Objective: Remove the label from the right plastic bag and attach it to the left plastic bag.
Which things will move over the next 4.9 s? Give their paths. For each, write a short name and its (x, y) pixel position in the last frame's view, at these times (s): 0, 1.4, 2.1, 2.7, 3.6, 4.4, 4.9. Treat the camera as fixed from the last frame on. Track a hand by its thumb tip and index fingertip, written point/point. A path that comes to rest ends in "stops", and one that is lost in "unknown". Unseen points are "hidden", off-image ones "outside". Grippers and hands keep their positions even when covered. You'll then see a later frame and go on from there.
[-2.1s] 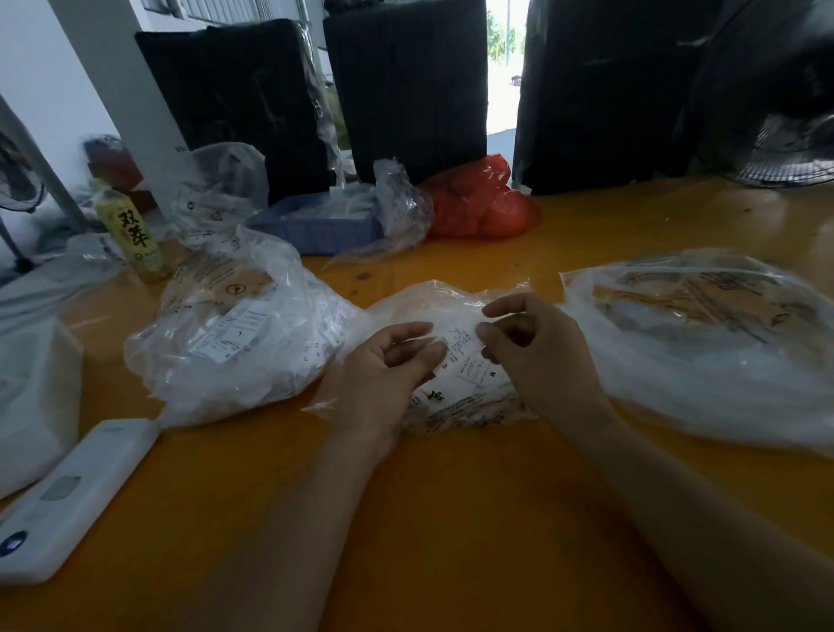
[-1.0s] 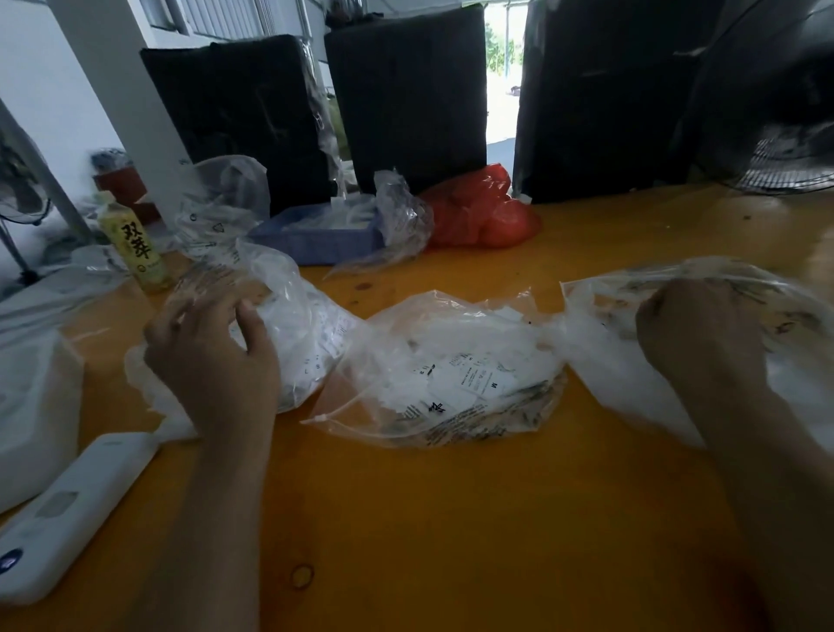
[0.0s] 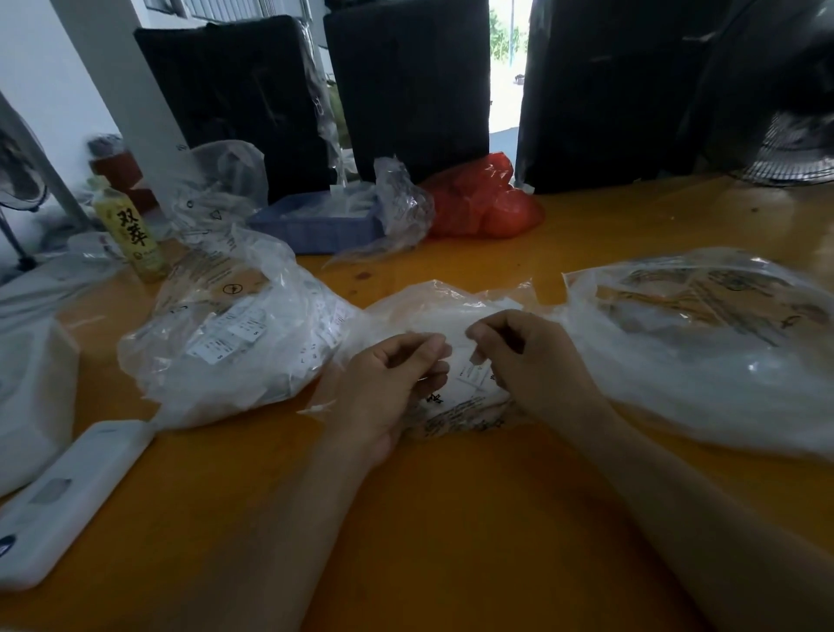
small clear plastic sleeve: (459, 347) (431, 349) (451, 349) (451, 344) (455, 341) (459, 345) (459, 348)
white printed label: hidden (501, 315) (485, 316) (475, 322) (478, 320) (471, 339) (462, 346)
left hand: (438, 341)/(443, 339) (435, 340)/(434, 333) (459, 352)/(452, 341) (460, 348)/(446, 334) (450, 346)/(456, 337) (447, 341)/(456, 339) (442, 335)/(452, 334)
right hand: (478, 323)/(470, 333) (499, 326)/(514, 293) (485, 318)/(488, 315) (482, 322)/(487, 315) (486, 318)/(490, 314) (491, 330)/(491, 325) (479, 329)/(480, 316)

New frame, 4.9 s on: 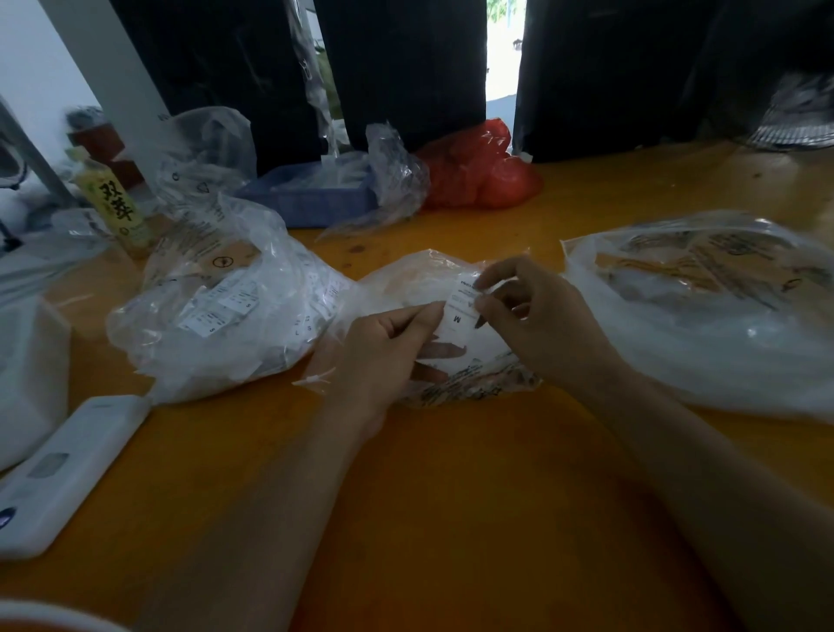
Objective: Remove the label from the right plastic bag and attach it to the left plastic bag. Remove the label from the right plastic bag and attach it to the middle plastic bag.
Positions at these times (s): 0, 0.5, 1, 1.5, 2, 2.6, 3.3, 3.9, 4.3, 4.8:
small clear plastic sleeve: (456, 317) (445, 337) (456, 314) (229, 270) hidden hidden hidden hidden hidden hidden
white printed label: (459, 314) (445, 340) (456, 314) (229, 270) hidden hidden hidden hidden hidden hidden
small clear plastic sleeve: hidden hidden hidden hidden hidden (589, 235) (469, 296) (460, 288) (467, 301) (465, 317)
left hand: (438, 304)/(449, 303) (433, 301)/(449, 315) (442, 304)/(440, 291) (208, 262)/(200, 258) (234, 259)/(230, 257) (442, 272)/(464, 304) (448, 299)/(453, 299) (451, 301)/(447, 305) (452, 292)/(457, 292) (453, 316)/(452, 313)
right hand: (476, 297)/(477, 283) (463, 306)/(462, 290) (474, 293)/(478, 283) (640, 240)/(641, 255) (647, 307)/(656, 312) (601, 235)/(615, 253) (484, 272)/(485, 280) (476, 288)/(471, 307) (482, 303)/(480, 301) (473, 302)/(478, 316)

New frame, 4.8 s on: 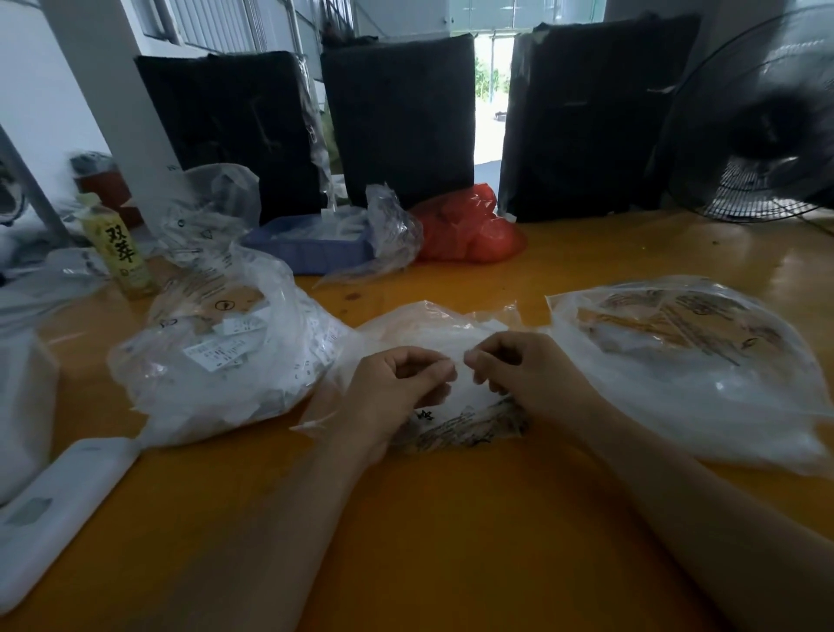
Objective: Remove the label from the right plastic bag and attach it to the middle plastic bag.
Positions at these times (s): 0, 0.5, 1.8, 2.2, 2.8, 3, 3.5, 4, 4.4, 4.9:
small clear plastic sleeve: (459, 365) (452, 352) (437, 351) (445, 355) (455, 349) (457, 349) (459, 355) (460, 359) (453, 359) (460, 356)
white printed label: hidden hidden hidden (482, 331) (481, 324) (472, 328) (465, 342) (462, 357) (453, 364) (460, 359)
left hand: (447, 364)/(447, 361) (441, 339)/(442, 335) (424, 340)/(432, 345) (435, 350)/(438, 342) (446, 353)/(453, 346) (451, 357)/(457, 349) (459, 362)/(459, 353) (446, 356)/(447, 347) (443, 352)/(444, 347) (451, 357)/(450, 342)
right hand: (467, 351)/(471, 364) (462, 342)/(468, 360) (490, 315)/(497, 323) (485, 332)/(501, 305) (491, 323)/(495, 315) (483, 329)/(489, 322) (481, 338)/(483, 333) (481, 347)/(477, 341) (470, 352)/(470, 335) (476, 342)/(474, 338)

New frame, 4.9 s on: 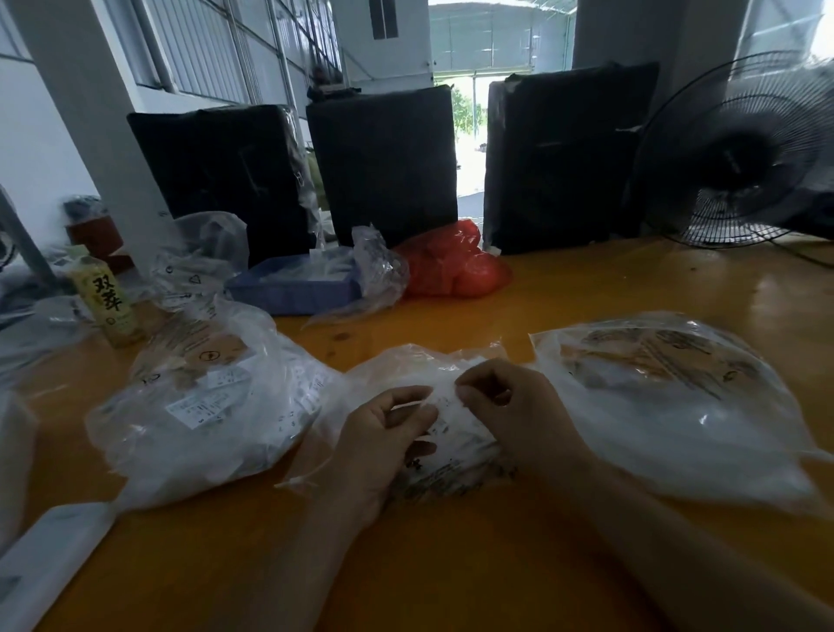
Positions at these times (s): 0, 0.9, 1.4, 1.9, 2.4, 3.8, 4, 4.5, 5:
small clear plastic sleeve: hidden hidden hidden (514, 329) (442, 391) (428, 393) (428, 394) (430, 393) (443, 397)
white printed label: hidden hidden hidden hidden hidden hidden hidden (468, 372) (484, 366)
left hand: (436, 403)/(434, 389) (227, 382)/(229, 376) (353, 362)/(360, 354) (445, 396)/(446, 386) (426, 392)/(434, 387) (396, 381)/(412, 388) (407, 389)/(416, 385) (409, 395)/(417, 389) (424, 405)/(431, 391)
right hand: (460, 387)/(458, 384) (598, 385)/(595, 385) (598, 388)/(596, 388) (537, 323)/(536, 346) (454, 377)/(456, 394) (470, 393)/(461, 372) (470, 397)/(460, 395) (479, 365)/(481, 352) (478, 367)/(476, 341)

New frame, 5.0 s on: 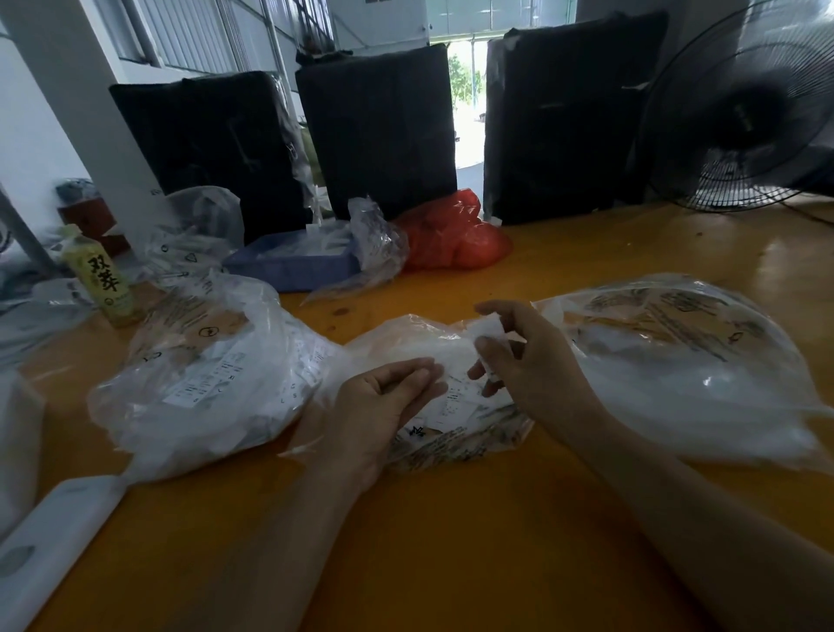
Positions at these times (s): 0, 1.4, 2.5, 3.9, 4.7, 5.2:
small clear plastic sleeve: (444, 365) (447, 370) (218, 325) hidden hidden hidden
white printed label: (485, 334) (448, 369) (218, 325) hidden hidden hidden
left hand: (425, 374)/(432, 360) (432, 368)/(436, 357) (206, 332)/(194, 314) (443, 375)/(444, 365) (429, 369)/(436, 370) (431, 376)/(431, 380)
right hand: (479, 334)/(476, 308) (463, 350)/(464, 331) (627, 321)/(623, 337) (462, 354)/(447, 338) (452, 370)/(451, 377) (459, 351)/(464, 363)

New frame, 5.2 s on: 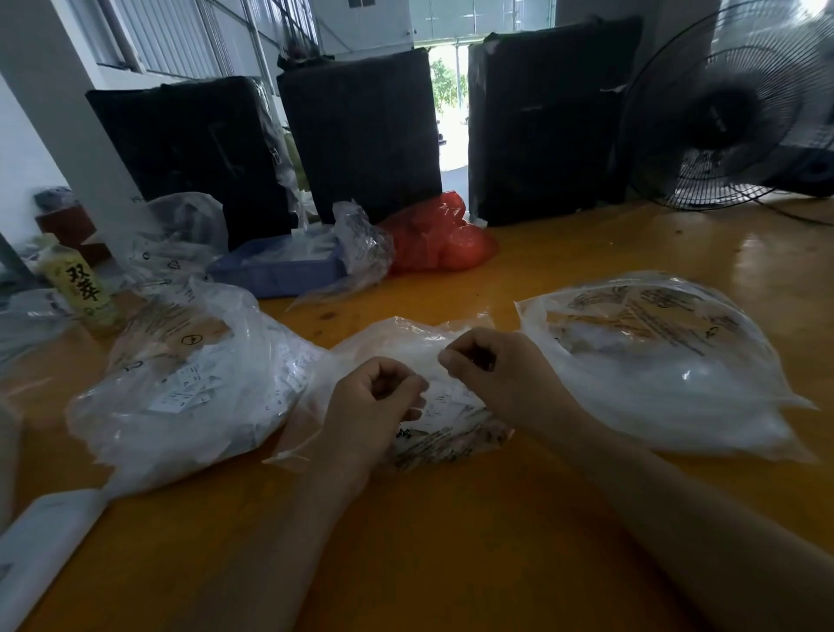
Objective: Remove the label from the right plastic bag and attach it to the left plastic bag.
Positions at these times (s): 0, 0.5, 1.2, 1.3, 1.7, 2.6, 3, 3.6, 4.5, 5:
small clear plastic sleeve: (433, 370) (434, 368) (415, 372) (415, 371) (416, 371) (422, 369) (430, 371) (437, 376) (417, 358) (182, 330)
white printed label: hidden hidden hidden hidden hidden (462, 347) (459, 358) (444, 369) (415, 358) (182, 330)
left hand: (416, 378)/(416, 382) (408, 376)/(406, 365) (399, 367)/(405, 362) (398, 371)/(403, 362) (398, 368)/(402, 360) (404, 370)/(412, 365) (416, 374)/(422, 368) (423, 378)/(422, 368) (406, 361)/(405, 339) (181, 343)/(173, 324)
right hand: (443, 352)/(448, 364) (447, 350)/(456, 371) (427, 401)/(430, 371) (418, 419)/(423, 380) (421, 419)/(431, 385) (456, 343)/(452, 325) (450, 351)/(446, 342) (438, 363)/(443, 306) (453, 342)/(451, 335) (609, 314)/(605, 333)

